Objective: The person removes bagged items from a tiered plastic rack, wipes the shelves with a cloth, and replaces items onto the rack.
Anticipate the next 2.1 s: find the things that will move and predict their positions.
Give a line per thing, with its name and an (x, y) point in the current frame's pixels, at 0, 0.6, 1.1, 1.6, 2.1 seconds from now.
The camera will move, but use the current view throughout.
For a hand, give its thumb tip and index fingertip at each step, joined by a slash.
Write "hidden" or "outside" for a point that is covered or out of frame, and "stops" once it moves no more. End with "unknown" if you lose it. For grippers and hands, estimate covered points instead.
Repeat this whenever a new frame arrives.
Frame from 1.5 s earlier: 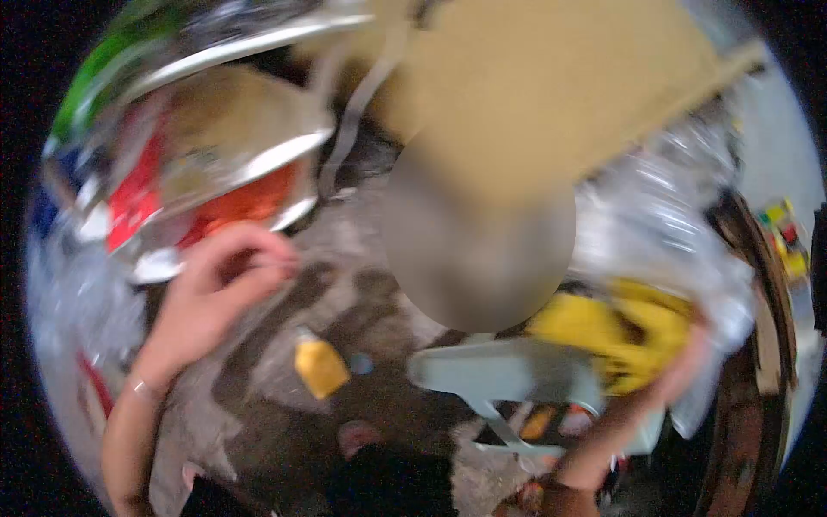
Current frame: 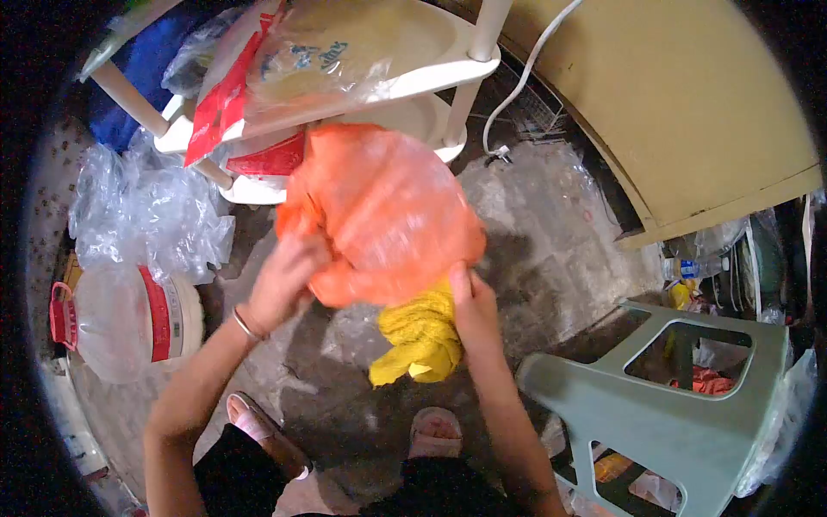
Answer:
orange plastic bag: (381, 213) (412, 259) (387, 290) (379, 299) (387, 289)
yellow cloth: (419, 336) (425, 352) (401, 386) (403, 393) (433, 375)
left hand: (309, 276)/(322, 253) (350, 329)/(366, 307) (328, 312)/(327, 290) (316, 323)/(311, 296) (330, 304)/(336, 295)
right hand: (442, 275)/(443, 267) (450, 304)/(452, 304) (418, 354)/(424, 346) (411, 372)/(424, 355) (465, 340)/(468, 321)

